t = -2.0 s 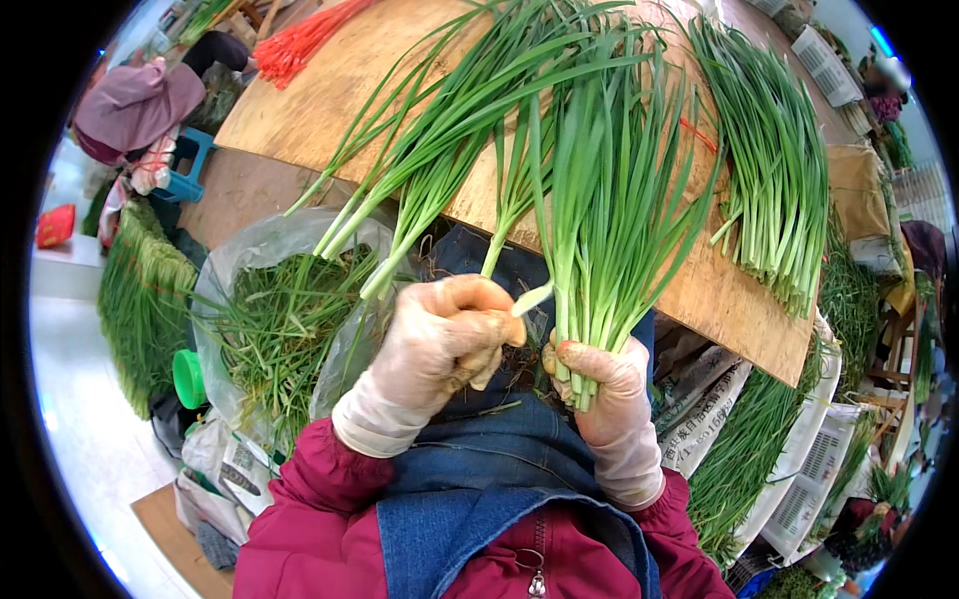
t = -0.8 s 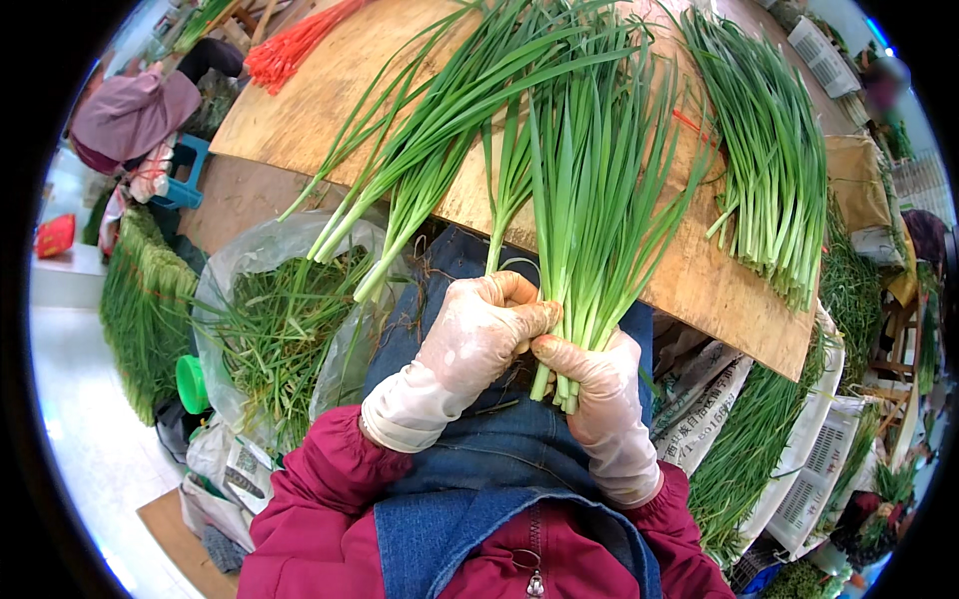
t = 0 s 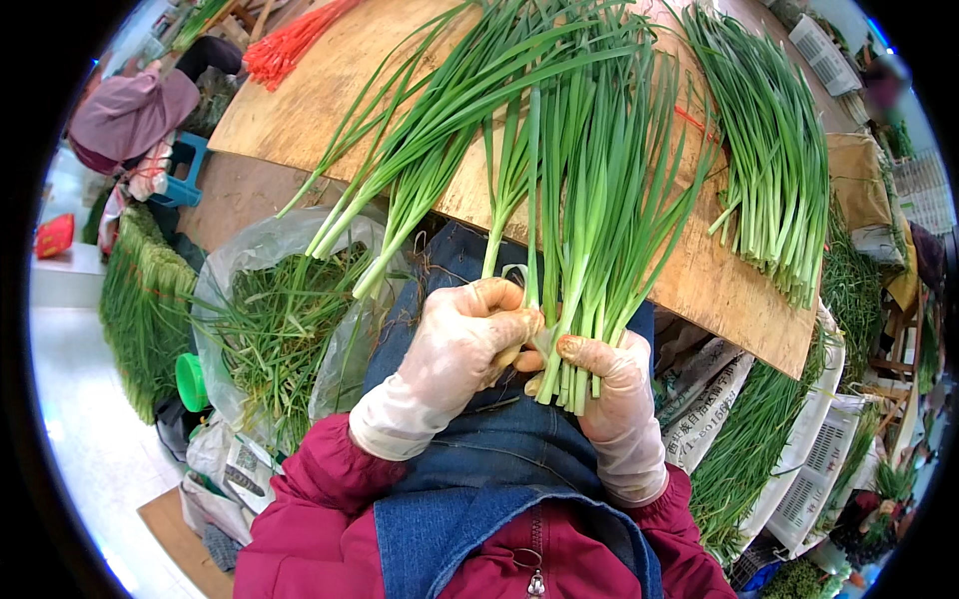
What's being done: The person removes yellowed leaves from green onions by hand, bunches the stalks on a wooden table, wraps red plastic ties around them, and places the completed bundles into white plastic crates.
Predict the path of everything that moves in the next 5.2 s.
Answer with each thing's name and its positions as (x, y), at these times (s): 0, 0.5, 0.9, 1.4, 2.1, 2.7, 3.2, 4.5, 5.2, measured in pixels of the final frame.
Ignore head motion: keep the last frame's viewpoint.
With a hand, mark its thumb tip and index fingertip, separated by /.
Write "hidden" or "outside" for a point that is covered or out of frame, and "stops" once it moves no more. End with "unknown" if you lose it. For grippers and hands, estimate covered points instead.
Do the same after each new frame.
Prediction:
bunch of green onions: (602, 225) (608, 222) (627, 215) (618, 214) (613, 211) (618, 208) (616, 213) (612, 206) (599, 192)
green onion stalk: (512, 177) (512, 177) (512, 177) (528, 205) (536, 244) (563, 241) (543, 254) (553, 249) hidden
left hand: (536, 312)/(532, 325) (240, 389)/(246, 390) (389, 344)/(384, 332) (496, 338)/(492, 329) (509, 326)/(515, 346) (255, 416)/(250, 415) (502, 378)/(507, 377) (309, 358)/(303, 339) (527, 377)/(526, 326)
right hand: (572, 343)/(547, 322) (565, 341)/(550, 311) (580, 352)/(571, 319) (564, 314)/(545, 289) (545, 308)/(533, 281) (559, 295)/(548, 266) (554, 297)/(536, 284) (566, 317)/(550, 284) (559, 348)/(543, 299)

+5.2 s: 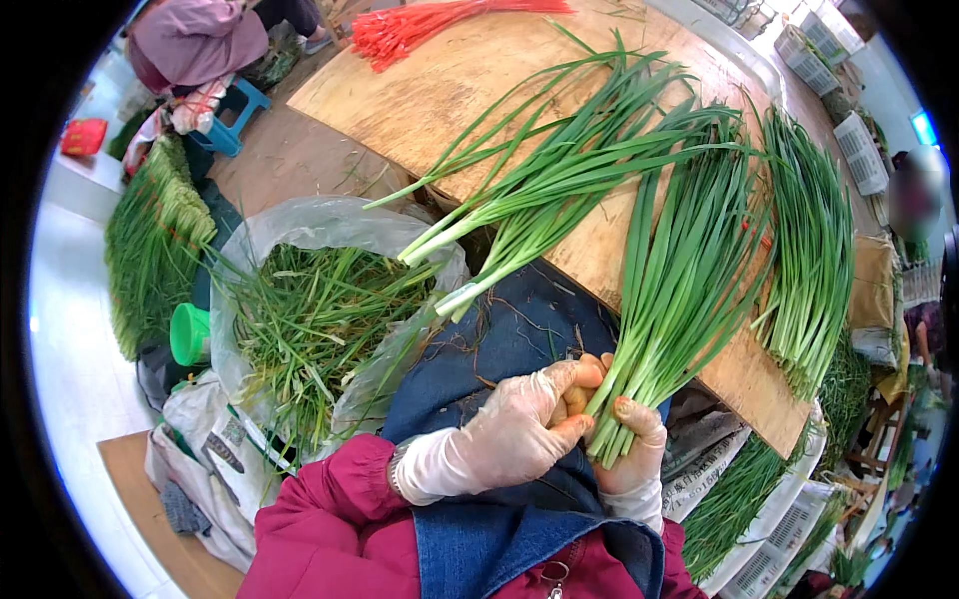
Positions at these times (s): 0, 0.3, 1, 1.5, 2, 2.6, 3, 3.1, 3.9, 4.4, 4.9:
bunch of green onions: (682, 277) (671, 267) (636, 264) (638, 270) (645, 270) (686, 261) (648, 271) (648, 273) (648, 272) stops
green onion stalk: (542, 228) (543, 223) (561, 247) (557, 257) (561, 260) (558, 248) (568, 289) (567, 291) (579, 295) (587, 293) (567, 279)
left hand: (587, 424)/(598, 380) (501, 328)/(483, 299) (542, 376)/(529, 373) (525, 356)/(519, 368) (359, 362)/(364, 349) (527, 304)/(519, 300) (543, 332)/(542, 338) (543, 335)/(541, 341) (536, 345)/(537, 344) (302, 402)/(299, 392) (533, 399)/(529, 398)
right hand: (622, 404)/(607, 356) (612, 389)/(584, 341) (554, 347)/(561, 329) (568, 350)/(563, 325) (583, 360)/(570, 325) (598, 370)/(591, 327) (569, 348)/(561, 337) (566, 348)/(560, 334) (577, 341)/(563, 333) (579, 341)/(571, 326) (582, 330)/(571, 321)

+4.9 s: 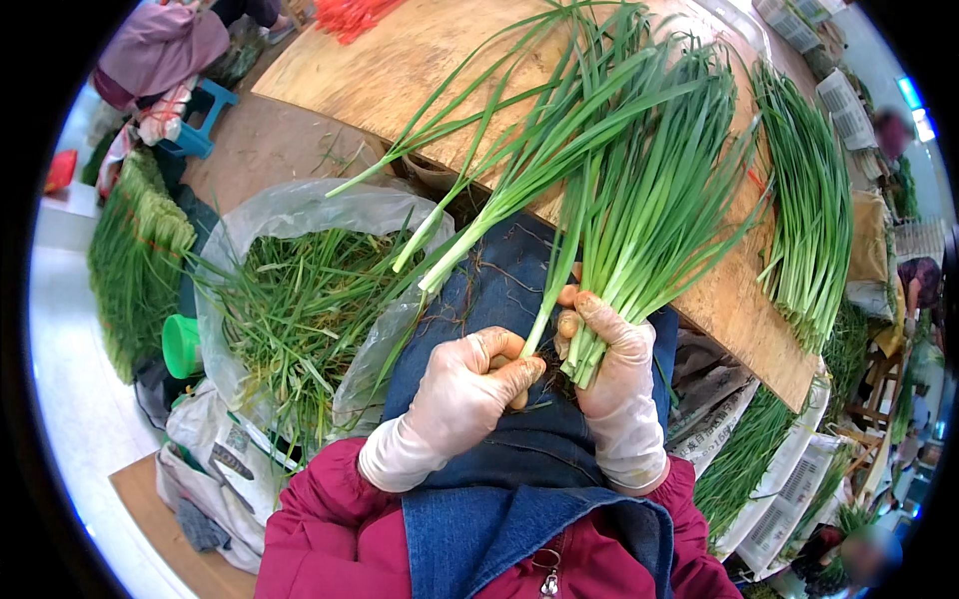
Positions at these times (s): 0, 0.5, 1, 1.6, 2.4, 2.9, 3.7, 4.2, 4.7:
bunch of green onions: (656, 222) (647, 227) (657, 224) (671, 216) (692, 205) stops
green onion stalk: (569, 240) (578, 253) (582, 248) (591, 231) stops
thick green onion stalk: (551, 157) (551, 157) (551, 157) (572, 209) (585, 214) (594, 227) (612, 226) (610, 229) (618, 231)
left hand: (544, 369)/(539, 368) (545, 361)/(547, 384) (480, 330)/(482, 319) (505, 342)/(491, 317) (554, 305)/(557, 316) (560, 286)/(557, 299) (570, 275)/(571, 287) (586, 284)/(587, 292) (568, 283)/(565, 298)
right hand: (589, 293)/(576, 284) (573, 311)/(562, 305) (581, 313)/(566, 308) (633, 295)/(616, 299) (577, 289)/(572, 293) (586, 291)/(580, 308) (619, 294)/(608, 307) (609, 304)/(599, 316) (626, 302)/(620, 312)

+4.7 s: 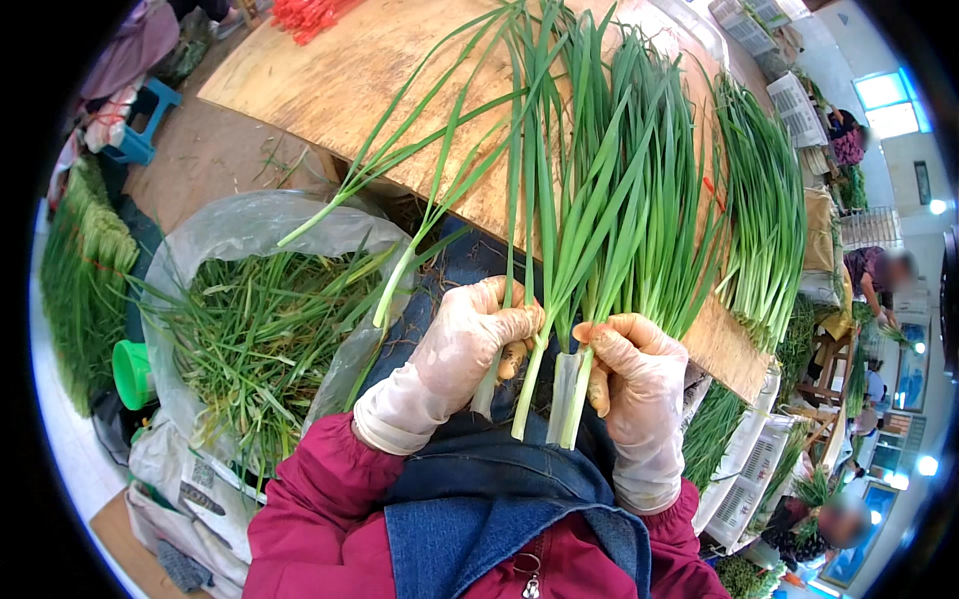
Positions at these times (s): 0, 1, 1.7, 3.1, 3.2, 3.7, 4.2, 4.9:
thick green onion stalk: (587, 255) (574, 250) (579, 254) (657, 250) (693, 246) (666, 253) hidden hidden
thin green onion stalk: (384, 157) (384, 157) (384, 157) (384, 157) (384, 157) (384, 157) (384, 157) (412, 191)
left hand: (542, 311)/(537, 325) (558, 295)/(554, 309) (549, 316)/(554, 321) (469, 372)/(465, 378) (350, 362)/(346, 378) (559, 365)/(540, 363) (294, 348)/(289, 341) (442, 264)/(436, 259)
right hand: (599, 327)/(591, 335) (608, 309)/(598, 304) (571, 300)/(568, 290) (639, 283)/(630, 267) (675, 282)/(665, 262) (661, 293)/(662, 286) (597, 338)/(590, 312) (479, 385)/(470, 348)

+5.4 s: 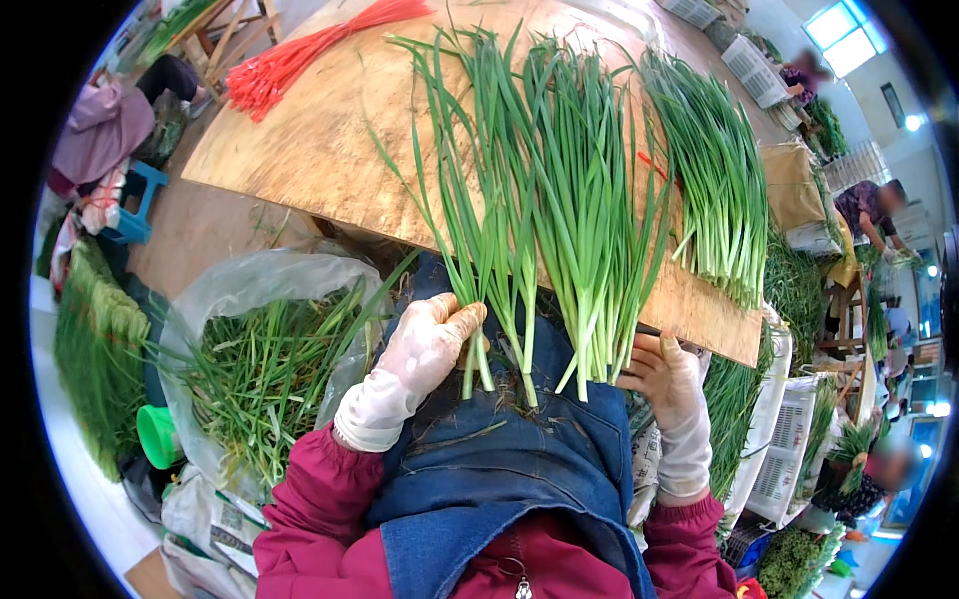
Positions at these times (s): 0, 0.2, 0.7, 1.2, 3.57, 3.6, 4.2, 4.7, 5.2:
bunch of green onions: (592, 225) (597, 223) (574, 190) (699, 103) (471, 250) (473, 251) (456, 96) outside (617, 27)
thin green onion stalk: (450, 247) (477, 241) hidden hidden hidden hidden hidden hidden hidden
left hand: (480, 308)/(481, 325) (504, 292)/(501, 317) (563, 310)/(568, 310) (552, 245)/(552, 233) (473, 342)/(457, 309) (472, 342)/(457, 309) (473, 255)/(435, 176) (556, 104)/(536, 47) (609, 76)/(613, 60)
right hand: (667, 332)/(631, 337) (633, 311)/(586, 303) (588, 331)/(566, 316) (689, 247)/(661, 224) (417, 445)/(397, 429) (423, 437)/(405, 425) (424, 248)/(446, 151) (523, 58)/(541, 23) (597, 22)/(590, 41)

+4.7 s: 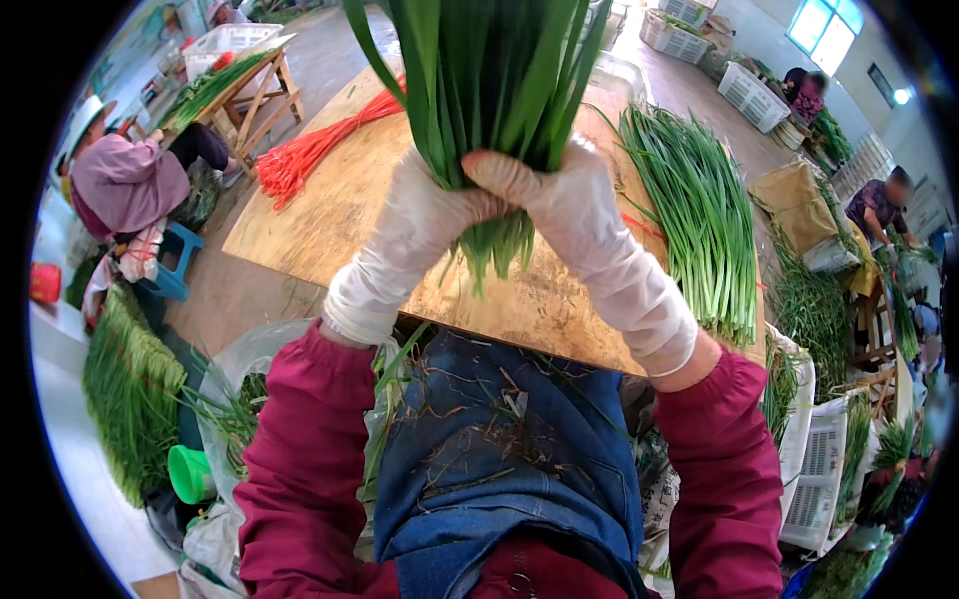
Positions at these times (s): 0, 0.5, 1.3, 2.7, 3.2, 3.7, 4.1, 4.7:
bunch of green onions: (491, 105) (556, 116) (723, 235) (692, 227) stops
left hand: (518, 192)/(499, 143) (559, 159)/(566, 141) (735, 182)/(703, 196) (652, 294)/(653, 288) (588, 211)/(592, 195) (555, 220)/(562, 210) (598, 227)/(603, 219) (623, 229)/(627, 212)
right hand: (475, 166)/(499, 122) (538, 115)/(548, 125) (738, 182)/(727, 201) (674, 224)/(722, 193) (673, 223)/(719, 192) (680, 222)/(725, 194) (675, 220)/(721, 191) (673, 218)/(719, 191)

